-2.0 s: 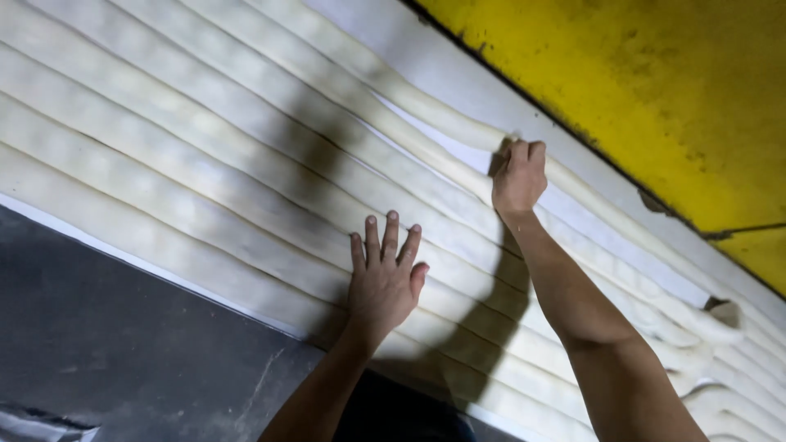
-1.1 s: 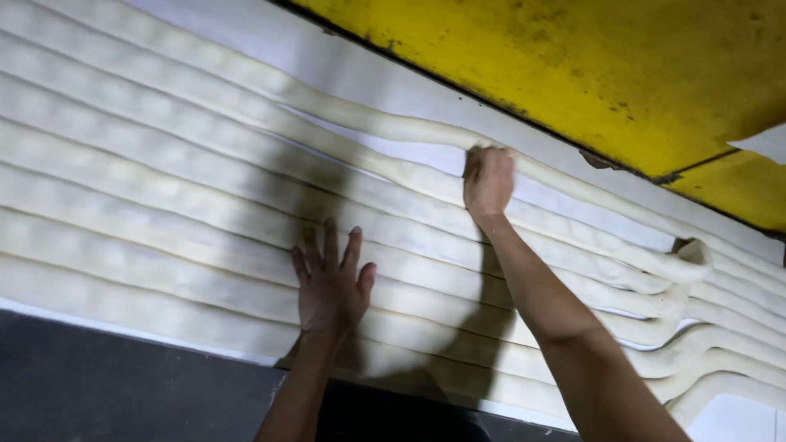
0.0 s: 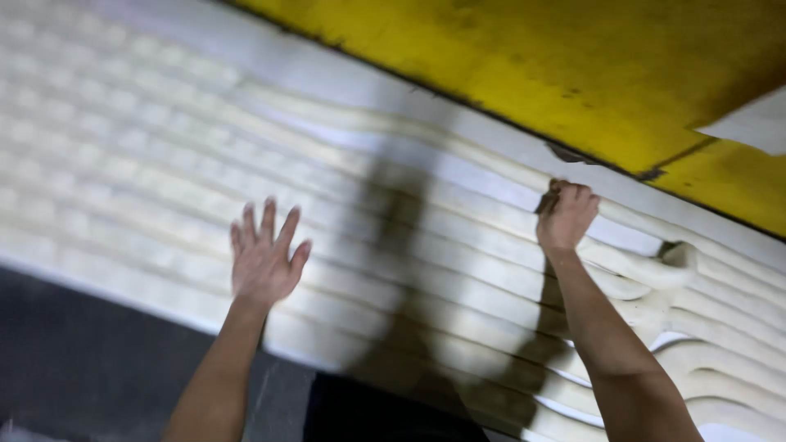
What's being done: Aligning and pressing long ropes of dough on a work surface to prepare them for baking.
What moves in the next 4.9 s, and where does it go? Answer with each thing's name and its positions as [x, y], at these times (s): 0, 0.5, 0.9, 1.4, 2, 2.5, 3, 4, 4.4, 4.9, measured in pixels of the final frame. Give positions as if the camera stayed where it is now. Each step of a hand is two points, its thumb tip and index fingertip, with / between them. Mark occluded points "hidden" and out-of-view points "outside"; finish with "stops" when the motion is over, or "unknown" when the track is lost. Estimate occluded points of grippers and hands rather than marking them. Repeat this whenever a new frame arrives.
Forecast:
long dough rope: [393, 126] [318, 107] [285, 97] [284, 93] [211, 61] [201, 62] [240, 73] [318, 116] [371, 137] [373, 137]
left hand: [309, 243]/[297, 209] [290, 236]/[284, 203] [227, 140]/[210, 97] [236, 133]/[231, 98] [234, 131]/[227, 95] [191, 142]/[173, 106] [174, 106]/[165, 77] [298, 109]/[311, 100] [352, 131]/[356, 118] [359, 133]/[363, 121]
right hand: [548, 194]/[556, 187] [387, 113]/[378, 91] [350, 117]/[334, 93] [324, 126]/[317, 81] [244, 68]/[250, 58] [236, 68]/[217, 44] [263, 67]/[284, 56] [343, 134]/[345, 111] [408, 156]/[423, 122] [392, 157]/[394, 132]

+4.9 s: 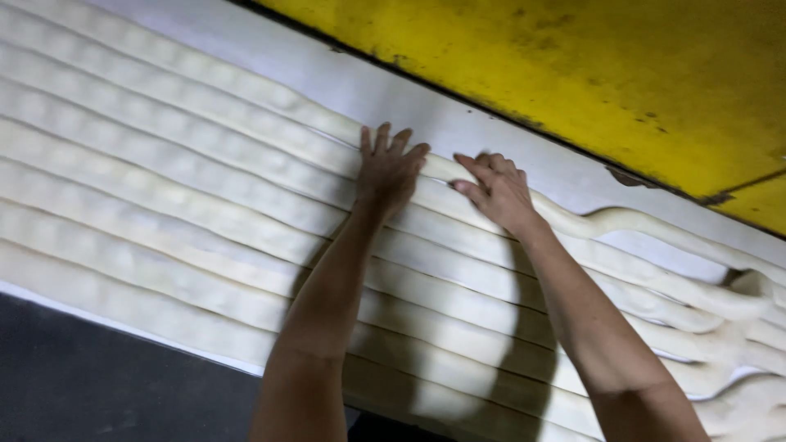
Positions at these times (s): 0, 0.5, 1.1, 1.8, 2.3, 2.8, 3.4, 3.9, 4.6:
long dough rope: [436, 166] [446, 170] [427, 160] [429, 163] [452, 175] [476, 182] [477, 184] [473, 176] [473, 176]
left hand: [423, 163]/[425, 149] [458, 177]/[463, 165] [531, 203]/[534, 183] [536, 207]/[538, 192] [599, 232]/[605, 215] [641, 243]/[636, 228] [633, 238]/[632, 227] [475, 262]/[469, 236] [433, 273]/[410, 241]
right hand: [456, 187]/[456, 160] [486, 193]/[483, 174] [586, 233]/[595, 207] [584, 231]/[585, 203] [624, 245]/[619, 220] [728, 261]/[735, 255] [664, 260]/[661, 238] [710, 168]/[712, 152] [637, 196]/[641, 177]

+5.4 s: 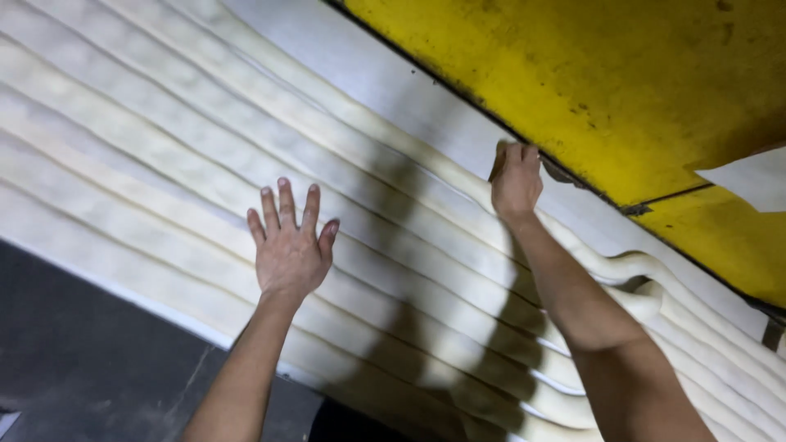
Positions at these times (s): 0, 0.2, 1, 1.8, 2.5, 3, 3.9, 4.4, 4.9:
long dough rope: [424, 155] [418, 153] [417, 140] [402, 127] [392, 118] [376, 107] [368, 103] [437, 152] [437, 152]
left hand: [338, 225]/[315, 188] [338, 224]/[316, 187] [220, 175]/[203, 130] [216, 168]/[196, 124] [211, 165]/[181, 116] [203, 164]/[180, 119] [180, 144]/[184, 115] [229, 185]/[207, 139] [408, 227]/[409, 178]
right hand: [510, 141]/[509, 152] [480, 151]/[482, 151] [465, 129]/[469, 129] [427, 105]/[426, 101] [367, 71]/[361, 54] [320, 57]/[313, 26] outside [384, 243]/[414, 221] [491, 253]/[538, 234]

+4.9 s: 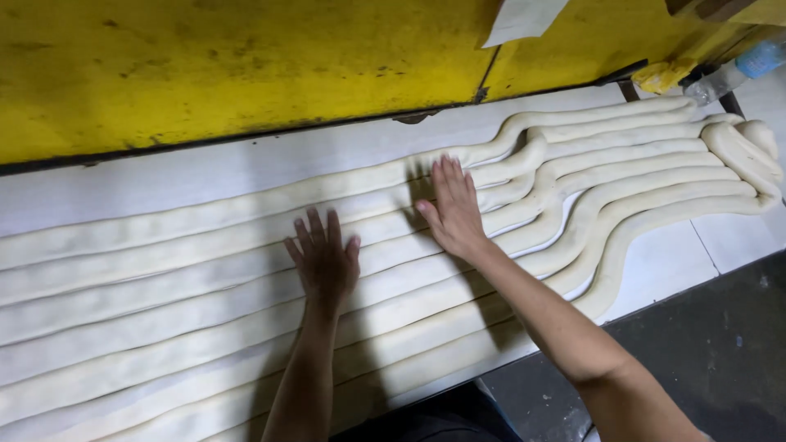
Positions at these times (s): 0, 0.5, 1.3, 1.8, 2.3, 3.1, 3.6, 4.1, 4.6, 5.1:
long dough rope: [405, 372] [405, 372] [405, 372] [405, 372] [405, 372] [652, 321] [643, 310] [537, 328] [515, 343] [510, 353]
left hand: [353, 241]/[323, 210] [416, 280]/[380, 254] [455, 322]/[421, 294] [519, 325]/[496, 312] [573, 340]/[582, 331] [733, 252]/[744, 220] [757, 265]/[769, 227] [637, 307]/[628, 282] [593, 341]/[585, 309] [544, 350]/[525, 317]
right hand: [417, 206]/[435, 167] [415, 203]/[429, 169] outside [642, 425]/[645, 420] [741, 313]/[731, 311] [765, 207]/[780, 206] [768, 222]/[769, 201] [661, 295]/[646, 268] [606, 325]/[588, 297] [548, 352]/[532, 326]

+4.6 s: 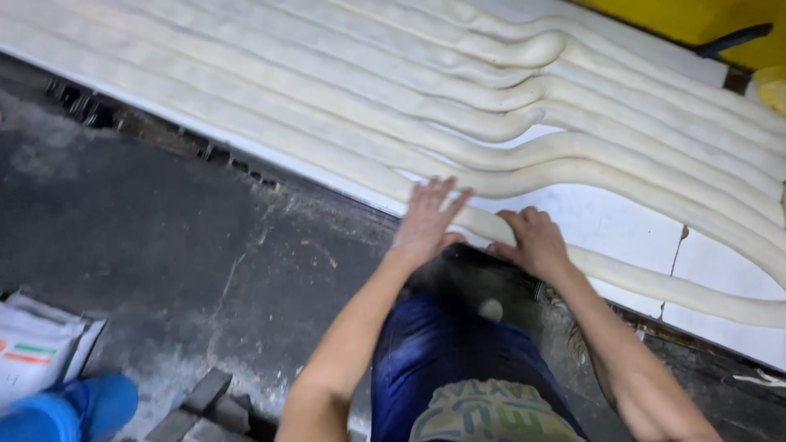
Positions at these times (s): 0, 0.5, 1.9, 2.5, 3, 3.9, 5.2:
long dough rope: [393, 187] [380, 188] [392, 201] [404, 207] [420, 214] [415, 209] [446, 218]
left hand: [464, 240]/[471, 189] [412, 207]/[415, 166] [499, 242]/[507, 208] [516, 249]/[523, 217] [538, 257]/[546, 227] [610, 283]/[612, 249] [700, 319]/[699, 287]
right hand: [496, 248]/[500, 214] [412, 209]/[417, 180] [580, 276]/[597, 238] [541, 260]/[548, 227] [572, 271]/[580, 243] [675, 314]/[691, 278] [751, 360]/[750, 328]

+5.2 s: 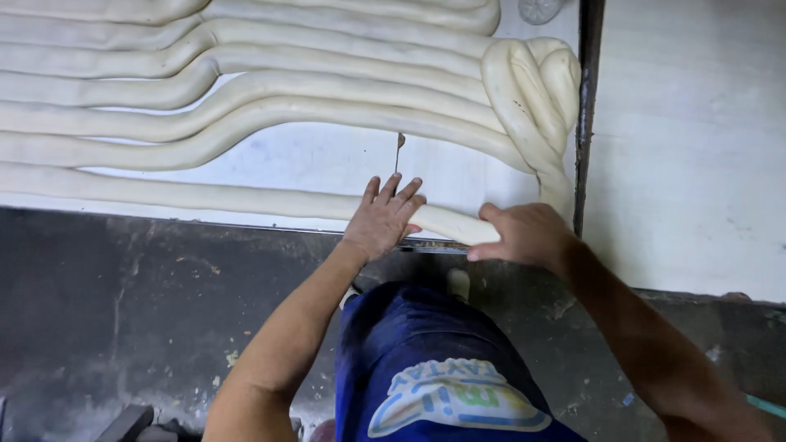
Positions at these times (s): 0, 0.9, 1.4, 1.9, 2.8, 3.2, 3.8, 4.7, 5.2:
long dough rope: [246, 200] [250, 204] [232, 209] [256, 204] [249, 206] [226, 204] [199, 199] [163, 199] [153, 210]
left hand: [420, 229]/[422, 198] [447, 237]/[450, 211] [444, 236]/[441, 202] [287, 223]/[282, 192] [370, 231]/[362, 201] [344, 231]/[338, 197] [294, 230]/[288, 174] [234, 222]/[228, 187] [167, 131]/[156, 96]
right hand: [467, 255]/[483, 223] [499, 242]/[497, 209] [483, 247]/[476, 207] [462, 237]/[457, 207] [435, 178]/[438, 169] [388, 166]/[391, 153] [311, 176]/[301, 160] [277, 169]/[275, 171] [248, 149]/[248, 147]

